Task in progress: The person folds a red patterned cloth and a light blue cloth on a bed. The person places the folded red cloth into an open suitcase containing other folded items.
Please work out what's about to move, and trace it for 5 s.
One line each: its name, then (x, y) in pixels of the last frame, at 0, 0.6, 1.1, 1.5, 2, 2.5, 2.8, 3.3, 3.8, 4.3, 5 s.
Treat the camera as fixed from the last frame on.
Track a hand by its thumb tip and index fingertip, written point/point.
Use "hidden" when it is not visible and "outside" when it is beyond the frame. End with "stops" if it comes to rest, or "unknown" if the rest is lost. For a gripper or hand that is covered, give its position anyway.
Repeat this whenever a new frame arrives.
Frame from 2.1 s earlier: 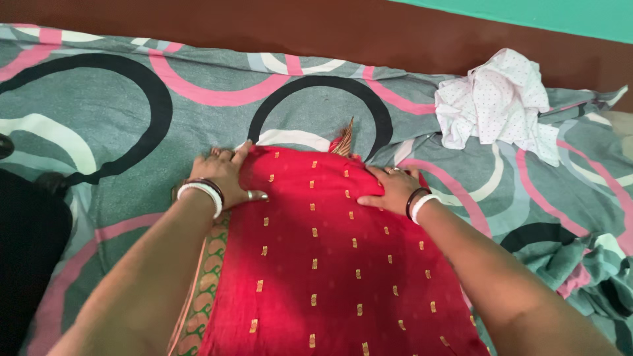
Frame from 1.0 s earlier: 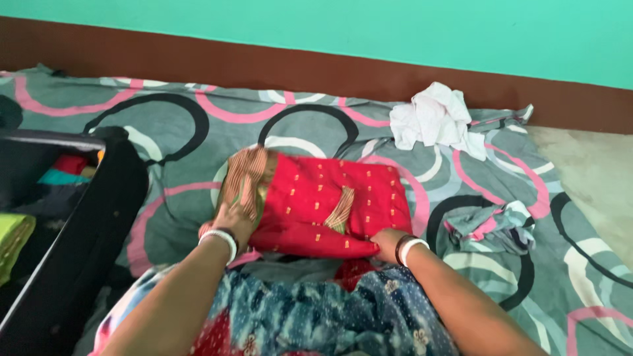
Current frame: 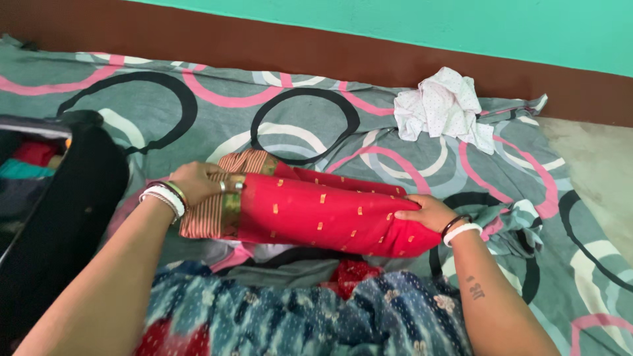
red patterned cloth with gold border: (312, 210) (316, 200) (311, 203) (323, 144) (286, 223) (278, 213) (270, 215) (283, 228) (274, 229) stops
left hand: (239, 190)/(228, 182) (251, 168)/(241, 161) (255, 183)/(247, 160) (219, 140)/(209, 116) (188, 240)/(183, 234) (244, 180)/(255, 160) (245, 186)/(257, 174) (252, 263)/(266, 248) (237, 250)/(249, 210) (250, 258)/(228, 197) (248, 258)/(231, 197)
right hand: (397, 214)/(394, 208) (385, 205)/(394, 189) (392, 200)/(393, 193) (422, 176)/(431, 152) (378, 271)/(359, 226) (352, 255)/(353, 220) (251, 260)/(234, 236) (274, 287)/(270, 275) (256, 220)/(261, 193) (340, 213)/(353, 193) (233, 219)/(235, 194)

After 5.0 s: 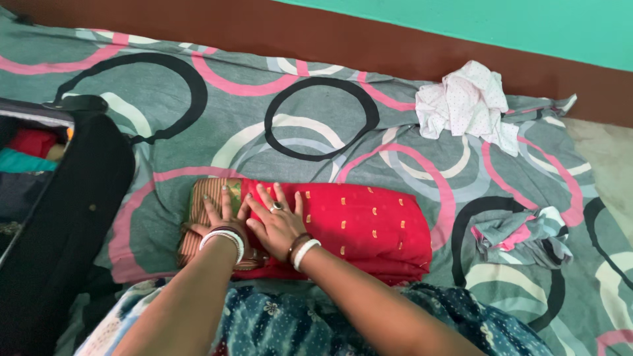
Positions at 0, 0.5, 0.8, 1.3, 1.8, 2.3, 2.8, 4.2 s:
left hand: (266, 259)/(249, 195) (266, 262)/(246, 197) (265, 260)/(246, 195) (268, 262)/(250, 195) (268, 264)/(250, 199) (272, 244)/(244, 191) (366, 238)/(355, 198) (265, 195)/(244, 173)
right hand: (253, 219)/(254, 192) (410, 197)/(426, 190) (268, 246)/(266, 215) (417, 212)/(430, 217) (298, 232)/(299, 204) (358, 217)/(373, 200) stops

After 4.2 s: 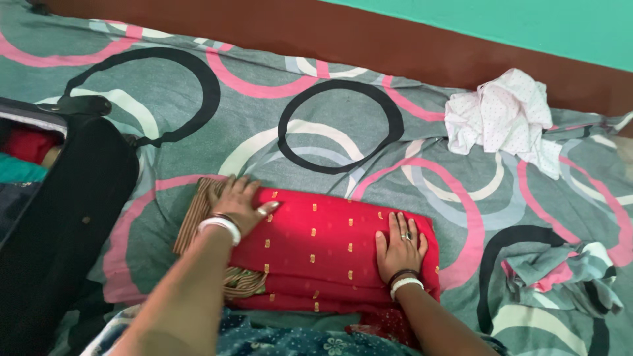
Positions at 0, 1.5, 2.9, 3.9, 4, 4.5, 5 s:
red patterned cloth with gold border: (309, 249) (309, 249) (309, 249) (330, 237) (328, 244) (326, 245) (332, 249)
left hand: (277, 205)/(256, 180) (141, 291)/(139, 273) (134, 254)/(127, 223) (255, 264)/(256, 233) (255, 278)/(257, 249) (260, 222)/(246, 169) (258, 197)/(230, 154)
right hand: (379, 236)/(393, 215) (397, 270)/(395, 253) (360, 291)/(372, 278) (403, 279)/(395, 245) (404, 284)/(395, 251) (372, 266)/(389, 228) (317, 313)/(316, 258)

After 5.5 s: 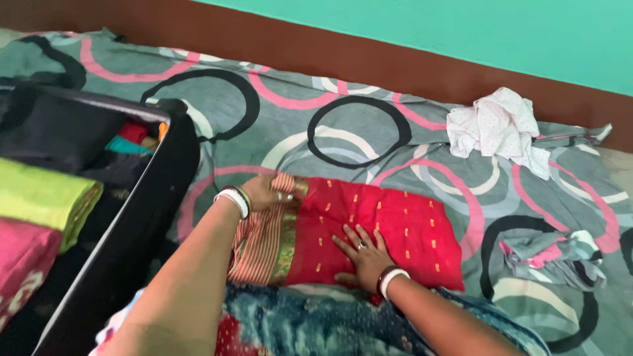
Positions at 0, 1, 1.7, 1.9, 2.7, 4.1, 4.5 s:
left hand: (292, 199)/(297, 189) (339, 249)/(328, 207) (309, 188)/(293, 160) (348, 245)/(345, 214) (305, 222)/(286, 189) (306, 226)/(287, 195) (296, 226)/(286, 193)
right hand: (336, 279)/(335, 237) (345, 239)/(350, 213) (362, 211)/(372, 195) (324, 248)/(323, 223) (309, 250)/(311, 218) (420, 217)/(438, 216) (297, 259)/(301, 226)

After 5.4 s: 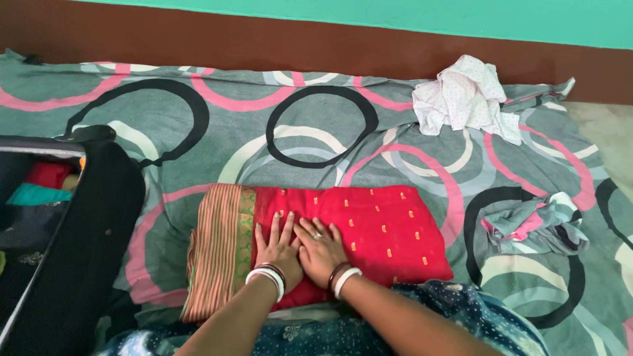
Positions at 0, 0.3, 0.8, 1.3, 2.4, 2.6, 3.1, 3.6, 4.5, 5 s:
red patterned cloth with gold border: (316, 245) (316, 245) (316, 245) (316, 245) (319, 250) (318, 252) (316, 255) (323, 235) (267, 269) (255, 246)
left hand: (301, 256)/(301, 227) (258, 234)/(240, 208) (315, 251)/(311, 222) (230, 229)/(200, 211) (229, 250)/(194, 233) (231, 262)/(193, 233) (321, 315)/(317, 245) (320, 267)/(298, 211) (351, 285)/(344, 259) (300, 268)/(289, 241)
right hand: (300, 249)/(297, 222) (372, 220)/(385, 205) (300, 254)/(298, 224) (394, 215)/(412, 205) (409, 231)/(417, 233) (410, 230)/(413, 236) (419, 195)/(415, 185) (462, 158)/(461, 128) (176, 289)/(178, 251) (169, 254)/(171, 202)

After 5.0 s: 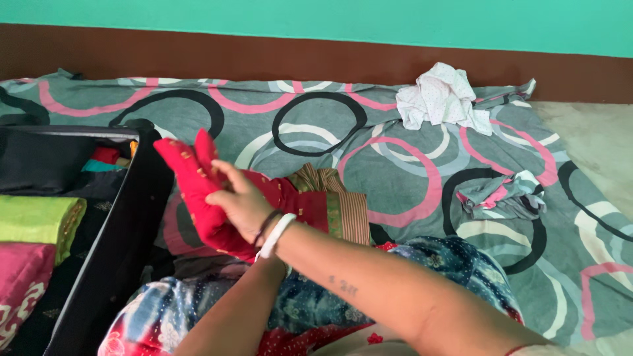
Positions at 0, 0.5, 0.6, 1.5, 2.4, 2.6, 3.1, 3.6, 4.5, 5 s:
red patterned cloth with gold border: (267, 203) (310, 208) (306, 210) (315, 204) (323, 204) (323, 204) (323, 204) (317, 210) (280, 213) (263, 224)
left hand: (303, 236)/(294, 215) (317, 254)/(308, 234) (315, 259)/(310, 237) (303, 221)/(263, 199) (320, 243)/(303, 196) (326, 254)/(315, 217) (327, 248)/(309, 213) (322, 233)/(304, 207) (226, 184)/(209, 156) (192, 211)/(167, 197)
right hand: (207, 196)/(207, 162) (355, 223)/(353, 205) (347, 225)/(347, 210) (344, 208)/(339, 209) (330, 200)/(333, 171) (288, 222)/(280, 204) (296, 208)/(290, 195) (363, 190)/(360, 200) (296, 187)/(286, 172) (334, 216)/(330, 213)

